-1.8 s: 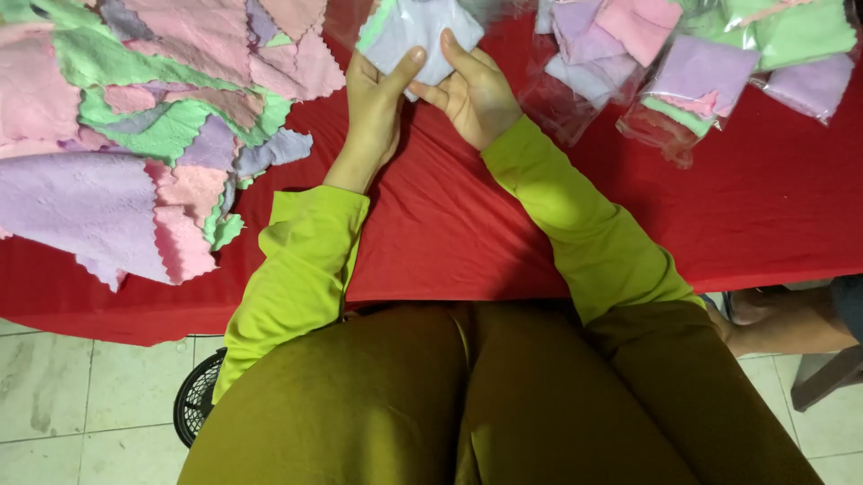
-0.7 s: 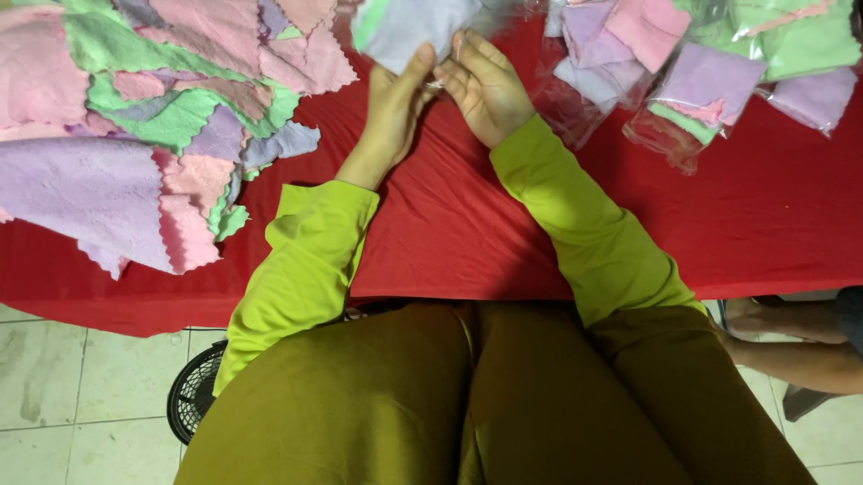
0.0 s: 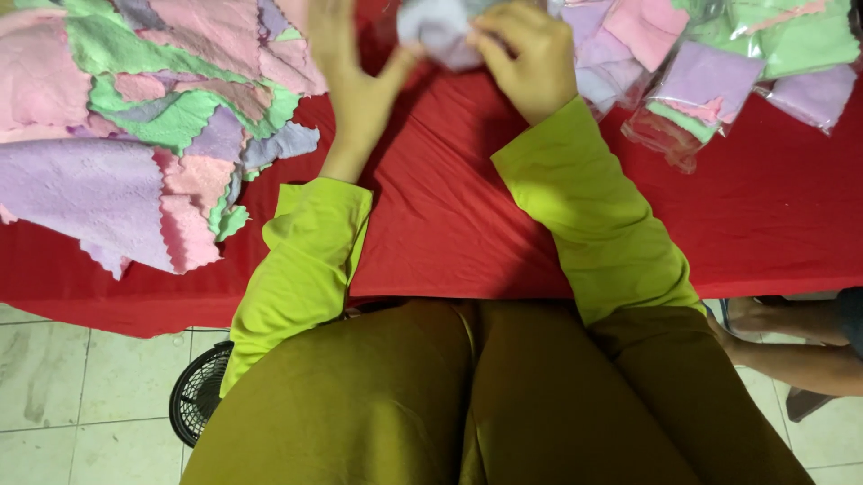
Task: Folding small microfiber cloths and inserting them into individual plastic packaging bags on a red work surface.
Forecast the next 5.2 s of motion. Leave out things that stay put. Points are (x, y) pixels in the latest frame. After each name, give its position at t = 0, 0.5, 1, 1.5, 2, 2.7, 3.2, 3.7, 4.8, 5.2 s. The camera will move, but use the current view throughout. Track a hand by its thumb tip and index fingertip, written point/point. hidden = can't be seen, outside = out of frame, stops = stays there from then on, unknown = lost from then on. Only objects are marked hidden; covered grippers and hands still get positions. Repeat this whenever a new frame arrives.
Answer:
pale blue and green cloth in a clear bag: (442, 30) (432, 47) (489, 60) hidden hidden hidden hidden hidden hidden hidden
lavender and pink microfiber cloth: hidden hidden hidden (211, 25) (416, 117) (422, 103) (411, 84) (399, 88) (424, 92) (426, 92)
left hand: (421, 41)/outside (408, 36)/(397, 27) (398, 32)/(385, 1) (287, 44)/(242, 28) (434, 71)/(444, 52) (360, 93)/(330, 53) (332, 111)/(316, 48) (339, 108)/(309, 45) (418, 101)/(392, 61) (427, 156)/(396, 64)
right hand: (471, 32)/(473, 22) (435, 65)/(436, 33) outside/(514, 3) outside (421, 83)/(434, 22) (490, 73)/(506, 26) (497, 97)/(497, 34) (425, 153)/(429, 141) (430, 112)/(422, 64) (474, 121)/(523, 107)

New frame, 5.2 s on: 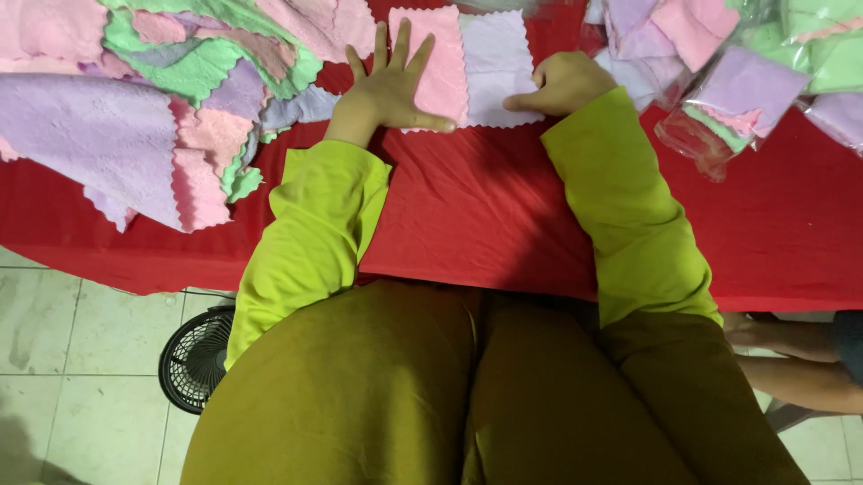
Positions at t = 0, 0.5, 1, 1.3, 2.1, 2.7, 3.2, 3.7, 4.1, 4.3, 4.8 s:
lavender and pink microfiber cloth: (461, 67) (433, 66) (431, 67) (431, 46) (454, 58) (449, 61) (430, 62) (454, 46) (468, 58) (485, 47) (474, 60)
left hand: (453, 135)/(431, 34) (430, 41)/(436, 8) (396, 89)/(428, 82) (410, 51)/(388, 51) (435, 56)/(433, 54) (451, 60)/(437, 24) outside outside outside outside outside
right hand: (504, 105)/(558, 95) (416, 102)/(415, 99) (461, 69)/(433, 69) (451, 102)/(445, 70) (446, 44)/(457, 21) outside (465, 51)/(490, 18) (461, 57)/(483, 32) (462, 43)/(459, 16) (477, 27)/(482, 1) (458, 48)/(476, 12)

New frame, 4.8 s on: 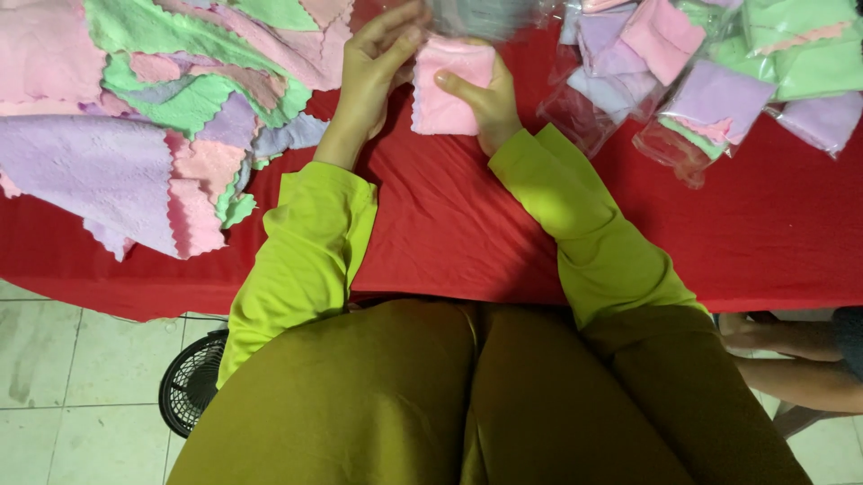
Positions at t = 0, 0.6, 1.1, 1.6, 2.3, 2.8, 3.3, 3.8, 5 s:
lavender and pink microfiber cloth: (452, 86) (464, 80) (487, 64) (491, 49) (490, 55) (483, 56) (463, 43) (455, 40) (440, 36)
clear plastic bag: (405, 27) (398, 30) (410, 38) (417, 34) (414, 30) (421, 28) stops
left hand: (422, 32)/(421, 4) (430, 42)/(433, 32) (428, 44)/(430, 11) (443, 63)/(431, 6) (449, 58)/outside (471, 81)/(458, 9) (449, 64)/(451, 20) (449, 57)/(455, 55) (433, 45)/(430, 18)
right hand: (437, 76)/(453, 42) (452, 60)/(480, 42) (480, 38)/(537, 1) (463, 56)/outside (476, 34)/(477, 8) (511, 16)/(463, 5) (469, 42)/(448, 34) (506, 19)/(445, 24) (452, 61)/(441, 55)

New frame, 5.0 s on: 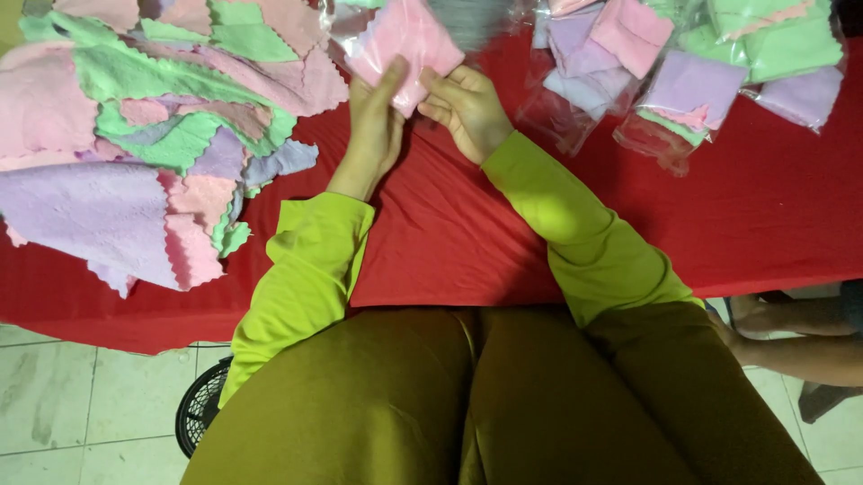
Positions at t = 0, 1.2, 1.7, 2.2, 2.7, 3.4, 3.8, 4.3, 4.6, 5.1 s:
lavender and pink microfiber cloth: (405, 51) (665, 25) stops
clear plastic bag: (391, 43) (664, 26) stops
green and pale pink microfiber cloth: (251, 35) (260, 47) (427, 69) (450, 59) (448, 67) (477, 105) (409, 113) (419, 119) (431, 118) (429, 119)
pink and purple microfiber cloth: (299, 78) (307, 70) (310, 75) (360, 76) (261, 58) (234, 72) stops
left hand: (404, 59)/(400, 34) (331, 71)/(298, 58) (393, 62)/(407, 47) (306, 48)/(312, 47) (341, 48)/(352, 41) (400, 136)/(419, 103) (349, 110)/(327, 51) (365, 125)/(351, 44) (381, 65)/(375, 42) (405, 151)/(388, 89)
right hand: (425, 73)/(415, 68) (659, 28)/(674, 44) (425, 94)/(427, 70) (517, 13)/outside (523, 9)/outside (526, 22)/(503, 25) (476, 90)/(486, 50) (459, 79)/(467, 48) (403, 135)/(400, 92) (456, 124)/(511, 132)

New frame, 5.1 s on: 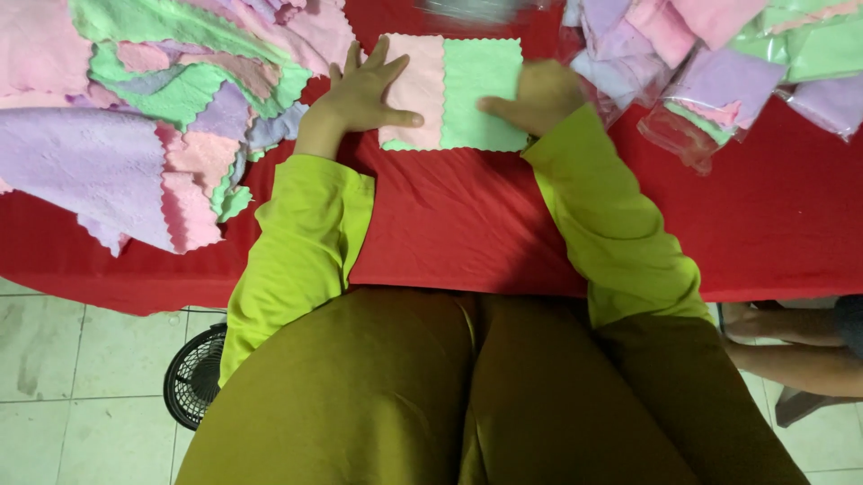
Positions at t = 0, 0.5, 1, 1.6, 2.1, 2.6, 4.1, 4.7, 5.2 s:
green and pale pink microfiber cloth: (449, 92) (421, 87) (414, 79) (415, 79) (428, 77) (434, 76) (424, 72) (456, 72) (460, 68)
clear plastic bag: hidden hidden hidden hidden hidden hidden (356, 3) (391, 0) (400, 3)
left hand: (420, 124)/(407, 56) (383, 13)/(396, 18) (396, 64)/(400, 31) (395, 100)/(361, 96) (412, 76)/(389, 60) (438, 80)/(452, 54) outside (400, 9)/outside (434, 24)/outside
right hand: (475, 100)/(533, 113) (417, 104)/(411, 80) (394, 130)/(388, 124) (452, 116)/(415, 92) (451, 50)/(457, 64) (446, 63)/(456, 53) (428, 88)/(452, 79) (452, 51)/(450, 40) (452, 51)/(455, 28)

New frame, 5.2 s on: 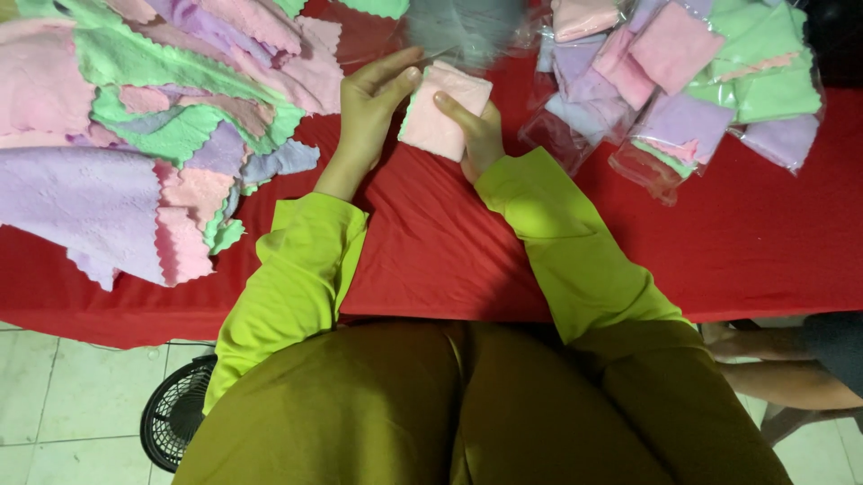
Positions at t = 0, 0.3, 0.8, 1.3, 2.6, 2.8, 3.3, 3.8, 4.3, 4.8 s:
green and pale pink microfiber cloth: (444, 110) (449, 113) (469, 99) (467, 94) (479, 74) (485, 76) (478, 87) (503, 78) (486, 90) (466, 94)
clear plastic bag: (388, 54) (394, 57) (387, 67) (396, 69) (424, 72) (425, 74) (412, 66) (415, 70) (408, 60) (406, 61)
left hand: (420, 73)/(419, 49) (429, 86)/(429, 52) (426, 96)/(425, 48) (424, 83)/(421, 42) (440, 105)/(416, 47) (448, 111)/(420, 44) (423, 75)/(435, 51) (436, 85)/(445, 56) (455, 102)/(451, 56) (443, 96)/(427, 37)
right hand: (436, 96)/(439, 74) (442, 93)/(440, 77) (468, 73)/(477, 53) (452, 93)/(498, 38) (468, 92)/(524, 27) (468, 85)/(529, 32) (449, 92)/(510, 42) (472, 79)/(538, 32) (473, 73)/(484, 52) (463, 81)/(459, 58)

